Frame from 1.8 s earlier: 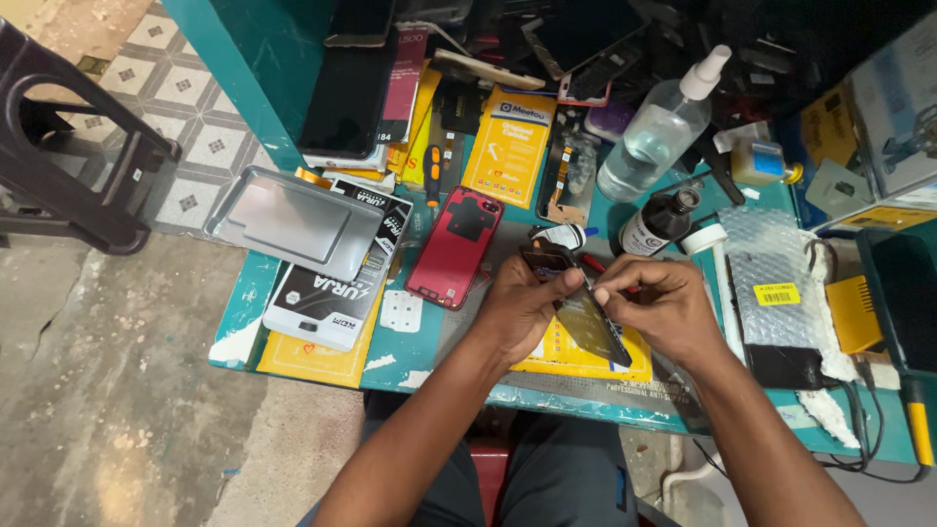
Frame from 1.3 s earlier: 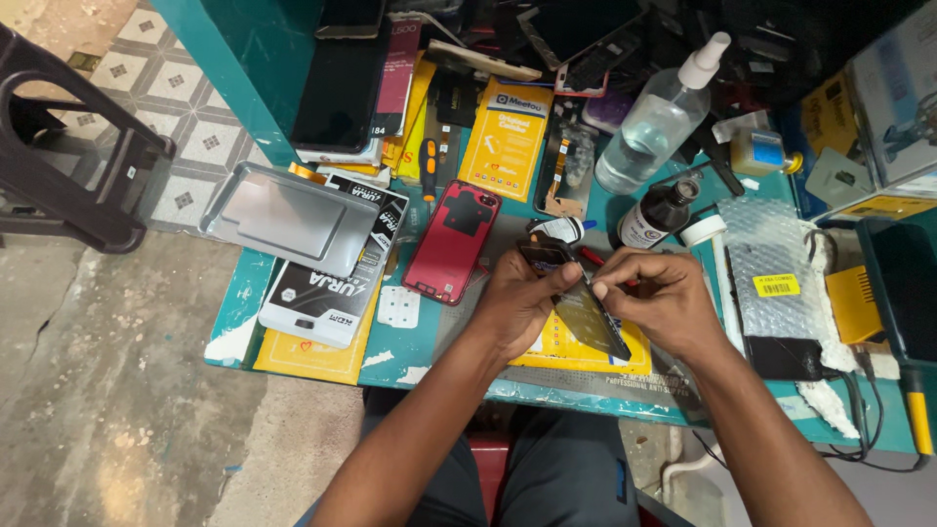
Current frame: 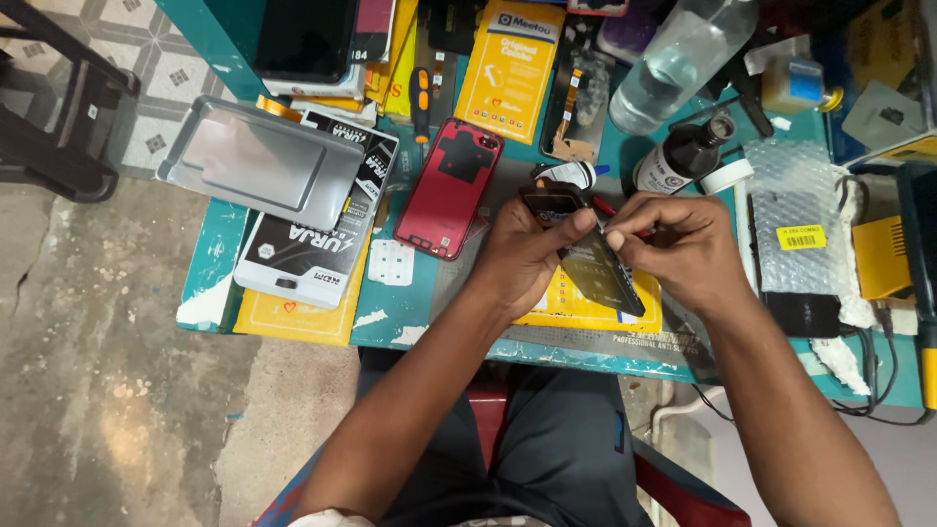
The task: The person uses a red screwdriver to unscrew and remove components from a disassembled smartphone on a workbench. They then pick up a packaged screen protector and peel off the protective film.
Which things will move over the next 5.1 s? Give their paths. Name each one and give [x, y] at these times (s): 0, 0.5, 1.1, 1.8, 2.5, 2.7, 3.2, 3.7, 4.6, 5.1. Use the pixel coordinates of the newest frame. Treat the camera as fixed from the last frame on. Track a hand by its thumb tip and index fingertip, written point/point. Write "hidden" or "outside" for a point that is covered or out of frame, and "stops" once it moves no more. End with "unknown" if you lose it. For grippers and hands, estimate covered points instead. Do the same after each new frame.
smartphone with printed protective film: [583, 250] [584, 250] [585, 248] [604, 230] [592, 233] [589, 233] [590, 236] [587, 242] stops
left hand: [586, 219]/[581, 203] [586, 218]/[582, 204] [581, 215]/[576, 199] [532, 221]/[560, 167] [577, 273]/[568, 219] [570, 276]/[564, 223] [570, 272]/[565, 222] [583, 269]/[572, 241] [576, 267]/[562, 237] [573, 266]/[563, 239]
right hand: [613, 246]/[619, 241] [613, 245]/[619, 242] [633, 232]/[619, 234] [636, 255]/[638, 237] [606, 278]/[617, 235] [604, 282]/[616, 238] [604, 277]/[616, 238] [601, 276]/[618, 237] [598, 285]/[605, 282] [603, 346]/[614, 356]

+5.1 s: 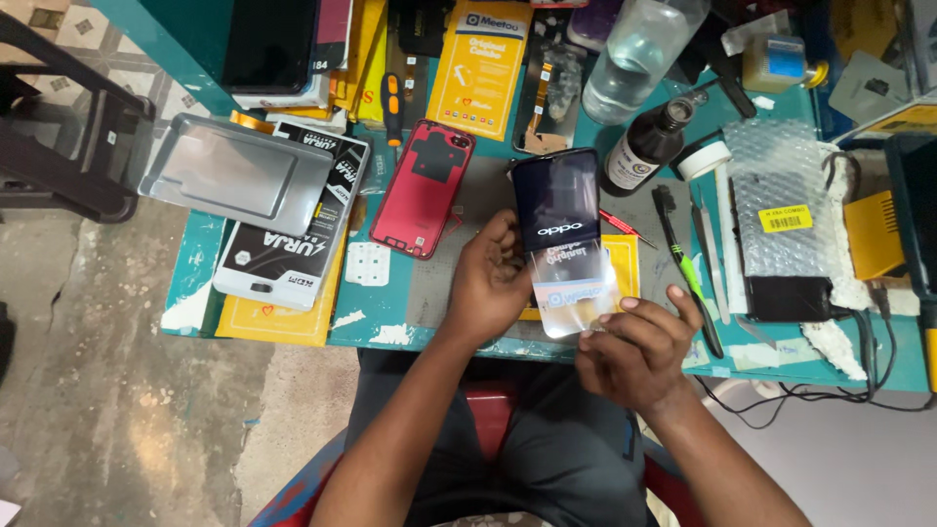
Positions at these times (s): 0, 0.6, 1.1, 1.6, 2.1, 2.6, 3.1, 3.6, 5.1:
smartphone with printed protective film: [559, 231] [560, 230] [564, 232] [563, 232] [560, 231] [560, 232] [561, 234] [560, 234] [580, 245]
left hand: [553, 256]/[541, 230] [552, 257]/[542, 228] [554, 259]/[544, 225] [553, 259]/[545, 225] [556, 255]/[545, 227] [557, 254]/[546, 223] [558, 256]/[546, 225] [555, 256]/[546, 226] [561, 276]/[559, 234]
right hand: [585, 334]/[594, 343] [579, 335]/[583, 343] [580, 337]/[583, 343] [576, 340]/[581, 342] [570, 346]/[579, 347] [571, 347]/[578, 349] [576, 344]/[585, 344] [610, 278]/[640, 238] [598, 284]/[640, 237]

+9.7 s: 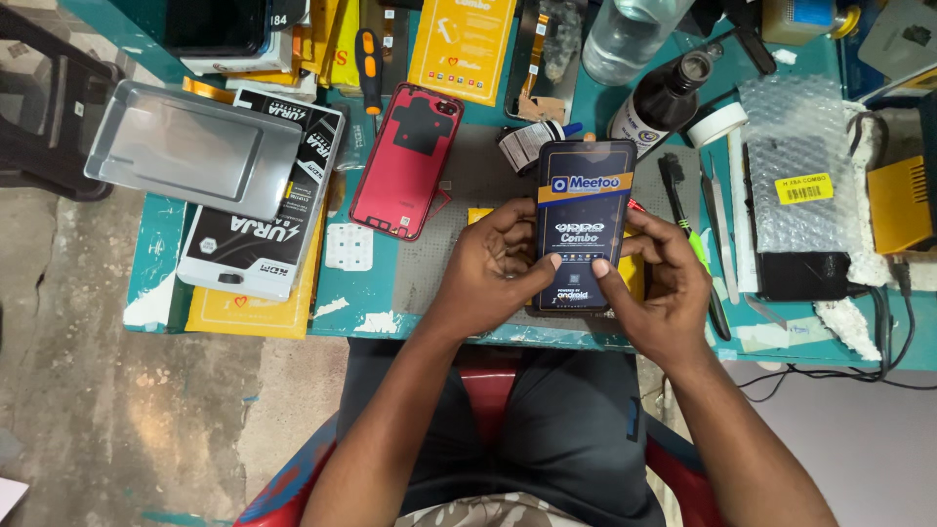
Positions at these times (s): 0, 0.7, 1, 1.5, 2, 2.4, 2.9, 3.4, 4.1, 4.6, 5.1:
left hand: [559, 260]/[558, 216] [560, 259]/[559, 216] [558, 259]/[557, 215] [560, 261]/[557, 215] [558, 260]/[555, 215] [554, 257]/[550, 210] [550, 258]/[548, 210] [551, 259]/[548, 212] [554, 262]/[546, 209] [570, 292]/[562, 217] [570, 294]/[565, 218]

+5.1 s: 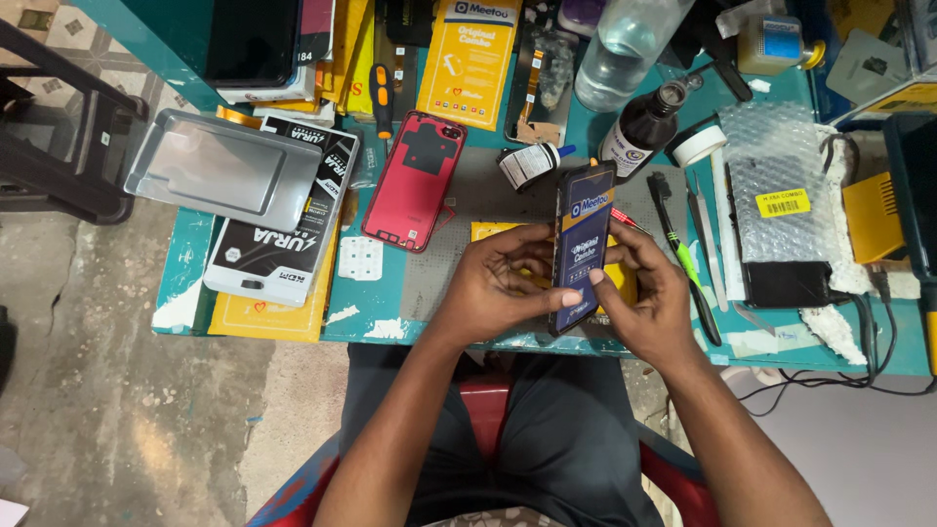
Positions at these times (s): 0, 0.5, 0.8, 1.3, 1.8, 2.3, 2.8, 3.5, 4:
smartphone with printed protective film: [583, 247] [585, 243] [595, 238] [611, 264] [607, 264] [598, 265] stops
left hand: [569, 300]/[564, 232] [570, 292]/[562, 233] [549, 261]/[564, 231] [602, 256]/[596, 239] [598, 252]/[591, 250] [594, 254]/[585, 248] [592, 252]/[590, 252] [584, 253]/[581, 251] [583, 255]/[575, 256]
right hand: [591, 276]/[605, 224] [603, 266]/[610, 230] [616, 263]/[615, 226] [622, 276]/[586, 255] [617, 281]/[581, 251] [609, 287]/[583, 252] [614, 284]/[588, 248] [599, 300]/[583, 243] [599, 300]/[583, 240]

